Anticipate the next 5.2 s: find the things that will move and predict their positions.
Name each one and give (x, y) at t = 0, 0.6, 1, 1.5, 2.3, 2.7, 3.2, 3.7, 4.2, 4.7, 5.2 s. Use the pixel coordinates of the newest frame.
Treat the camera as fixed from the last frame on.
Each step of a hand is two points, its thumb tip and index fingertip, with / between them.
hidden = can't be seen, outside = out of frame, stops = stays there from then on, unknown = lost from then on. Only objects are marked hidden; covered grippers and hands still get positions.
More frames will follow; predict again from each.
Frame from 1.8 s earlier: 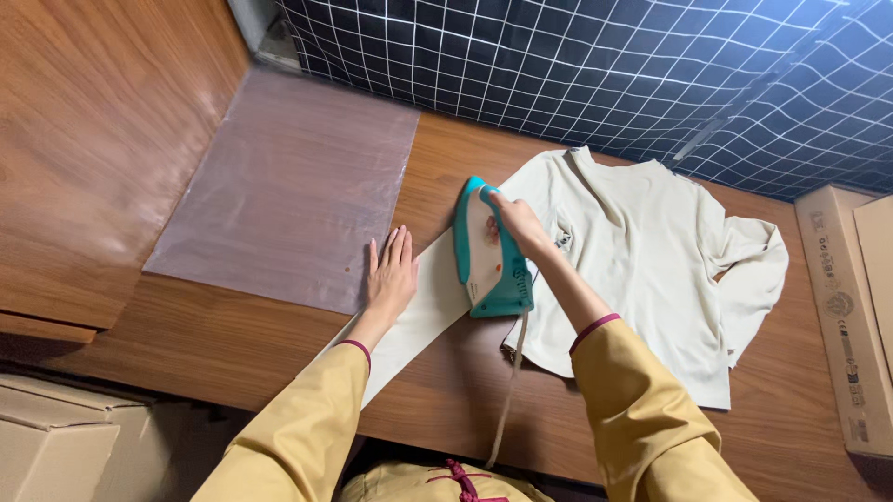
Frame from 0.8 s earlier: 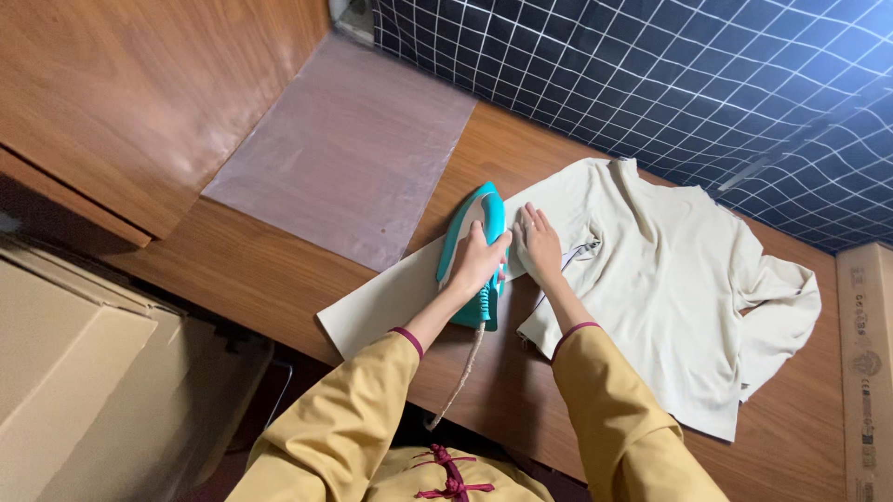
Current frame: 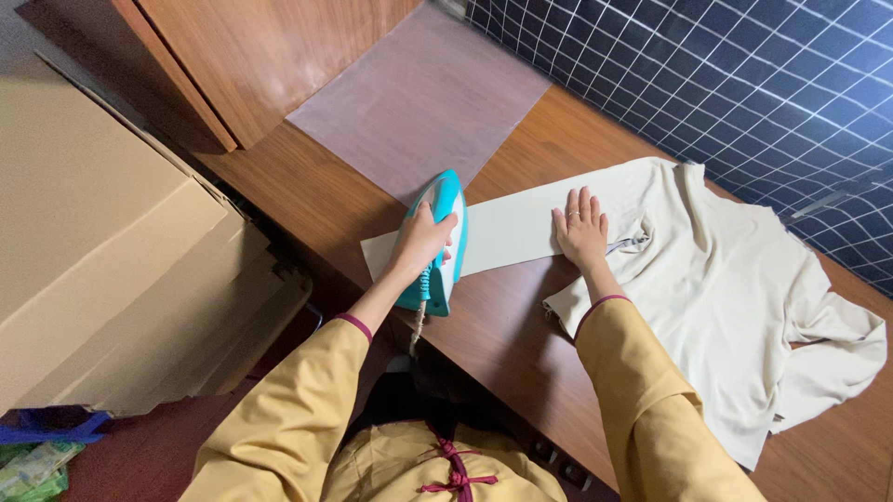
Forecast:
teal and white steam iron: (434, 244) (458, 245) (405, 253) (395, 231) (380, 247) (405, 194) (564, 188) (738, 265) (749, 252) (679, 201) (690, 197)
cream long-sleeved shirt: (705, 300) (705, 300) (705, 300) (705, 300) (705, 300) (705, 300) (705, 300) (695, 319) (686, 322) (571, 240) (564, 245)
left hand: (455, 216)/(429, 212) (481, 219)/(459, 215) (418, 224)/(399, 223) (432, 211)/(405, 205) (390, 217)/(373, 215) (441, 174)/(423, 168) (553, 174)/(533, 201) (600, 197)/(587, 179) (618, 179)/(606, 180) (478, 87)/(472, 82) (583, 229)/(582, 206)
right hand: (556, 211)/(573, 193) (557, 213)/(574, 197) (556, 213)/(576, 197) (557, 216)/(576, 199) (559, 217)/(577, 201) (528, 171)/(517, 174) (569, 180)/(565, 195) (747, 267)/(745, 289) (762, 252)/(751, 276) (691, 201)/(689, 221) (699, 200)/(698, 222)

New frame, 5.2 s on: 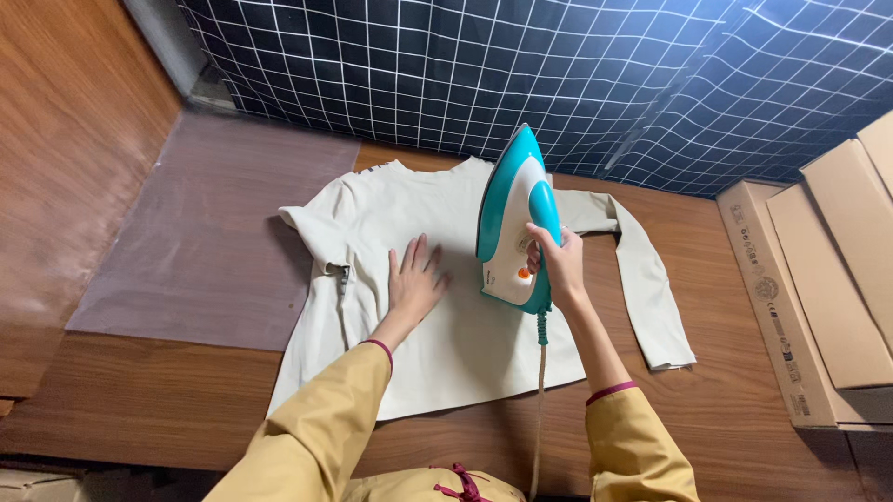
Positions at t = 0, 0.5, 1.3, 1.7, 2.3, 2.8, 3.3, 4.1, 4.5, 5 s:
teal and white steam iron: (518, 223) (566, 230) (546, 235) (541, 230) (567, 241) (618, 209) (645, 220) (640, 226) stops
cream long-sleeved shirt: (444, 286) (450, 296) (401, 292) (363, 280) (324, 290) (326, 284) (326, 274) (313, 289) stops
left hand: (450, 274)/(439, 250) (414, 264)/(402, 243) (271, 199)/(266, 203) (282, 199)/(261, 182) (392, 264)/(382, 240) (465, 253)/(459, 228) (434, 247)/(433, 220) (437, 247)/(433, 236) (450, 242)/(453, 224) (478, 267)/(474, 238)
right hand: (525, 224)/(534, 240) (577, 234)/(584, 251) (558, 235)/(568, 254) (553, 229)/(560, 247) (577, 241)/(583, 260) (626, 216)/(625, 241) (652, 238)/(648, 255) (547, 315)/(552, 296) (564, 265)/(553, 258) (621, 305)/(612, 302)

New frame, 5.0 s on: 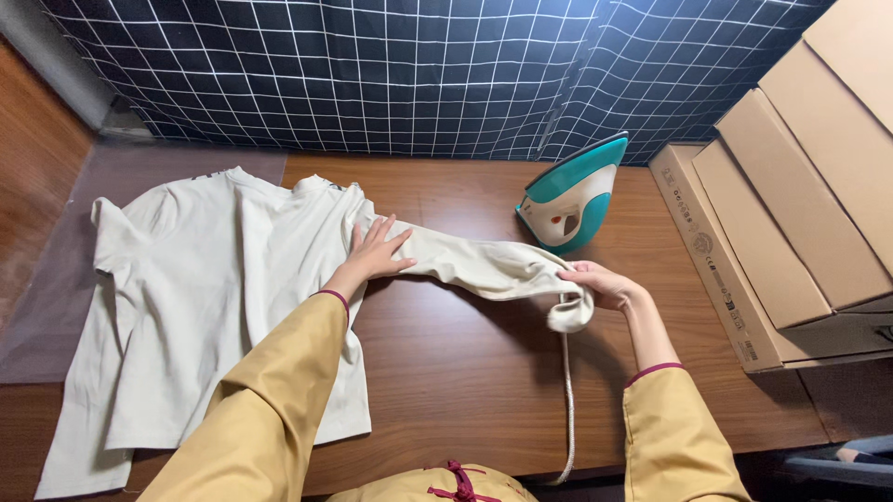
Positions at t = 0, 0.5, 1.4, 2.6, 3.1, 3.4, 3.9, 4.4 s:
teal and white steam iron: (571, 198) (571, 198) (571, 198) (577, 217) (613, 224) (571, 195) (503, 217) (466, 244)
cream long-sleeved shirt: (234, 307) (243, 306) (253, 304) stops
left hand: (416, 260)/(410, 233) (392, 239)/(383, 219) (378, 221)/(372, 206) (435, 251)/(423, 225) (431, 244)/(414, 216) (524, 304)/(524, 288) (396, 231)/(394, 214) (379, 232)/(369, 217)
right hand: (559, 277)/(552, 277) (610, 308)/(604, 306) (562, 284)/(572, 266) (574, 247)/(591, 248) (615, 251)/(628, 252) (589, 229)/(599, 232) (505, 211)/(521, 226) (459, 213)/(472, 241)

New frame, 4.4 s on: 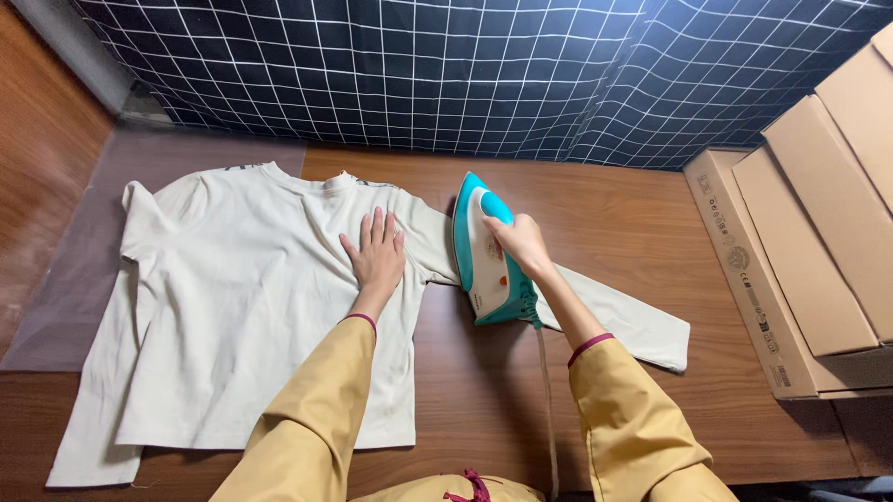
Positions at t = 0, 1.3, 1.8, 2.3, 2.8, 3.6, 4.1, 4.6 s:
teal and white steam iron: (491, 254) (498, 205) (344, 229) (386, 167) (325, 168) (332, 219) stops
left hand: (400, 235)/(389, 218) (360, 246)/(354, 234) (265, 267)/(271, 267) (395, 214)/(378, 191) (341, 239)/(314, 198) (417, 281)/(425, 261) (427, 232)/(423, 221) (428, 199)/(414, 187)
right hand: (485, 222)/(498, 252) (516, 214)/(519, 236) (358, 251)/(373, 264) (388, 185)/(390, 171) (318, 226)/(314, 198) (483, 259)/(494, 236) (546, 256)/(561, 237) (650, 294)/(663, 280)

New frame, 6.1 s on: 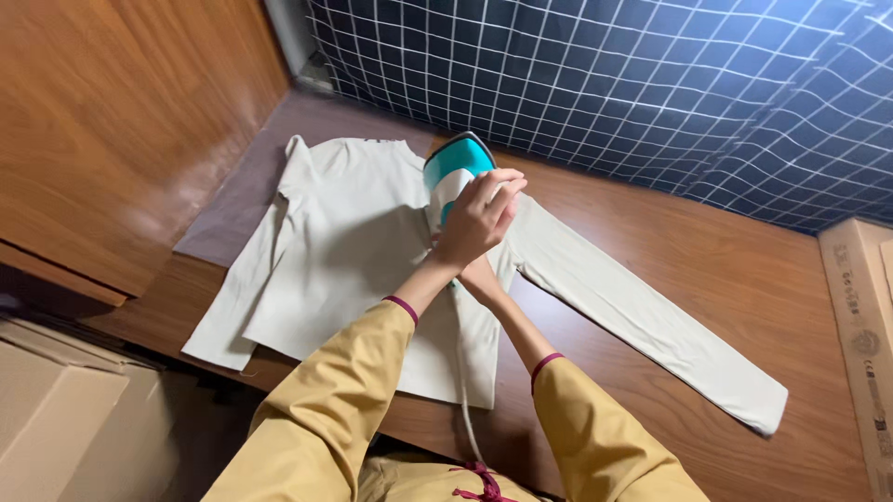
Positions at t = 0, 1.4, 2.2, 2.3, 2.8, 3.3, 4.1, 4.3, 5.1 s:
teal and white steam iron: (458, 191) (565, 246) (580, 256) (588, 253) (552, 245) (554, 240) (594, 248) (569, 254) (588, 252)
left hand: (516, 196)/(527, 182) (498, 220)/(501, 201) (499, 220)/(497, 199) (497, 220)/(498, 200) (497, 222)/(497, 201) (497, 220)/(497, 200) (520, 225)/(517, 206) (519, 233)/(509, 211) (518, 235)/(510, 213)
right hand: (434, 261)/(440, 227) (547, 204)/(563, 239) (563, 203)/(584, 226) (575, 202)/(589, 229) (537, 201)/(555, 224) (538, 188)/(558, 211) (578, 204)/(597, 235) (556, 205)/(568, 236) (580, 208)/(591, 241)

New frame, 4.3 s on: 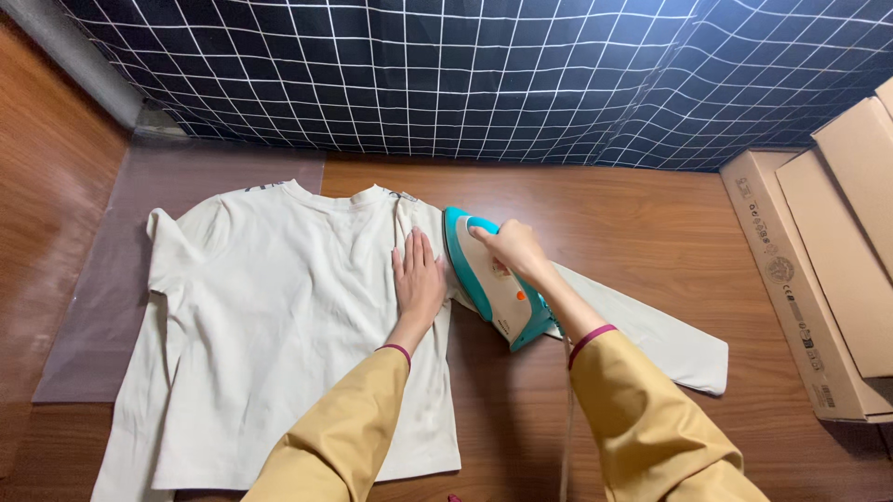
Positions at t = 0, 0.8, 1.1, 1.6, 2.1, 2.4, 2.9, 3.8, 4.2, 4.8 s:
teal and white steam iron: (497, 278) (516, 273) (483, 280) (545, 289) (535, 277) (480, 270) (512, 261) (508, 272) (526, 296) (612, 321)
left hand: (442, 257)/(425, 236) (440, 261)/(427, 237) (433, 260)/(423, 235) (436, 262)/(423, 237) (429, 247)/(424, 237) (412, 246)/(411, 224) (412, 247)/(406, 225) (412, 247)/(408, 227) (469, 264)/(463, 244) (473, 273)/(466, 250)
right hand: (470, 229)/(491, 258) (496, 228)/(516, 260) (459, 227)/(477, 259) (530, 237)/(544, 269) (512, 244)/(537, 270) (442, 235)/(476, 248) (484, 215)/(511, 232) (477, 219)/(508, 231) (514, 260)/(520, 227) (621, 283)/(635, 257)

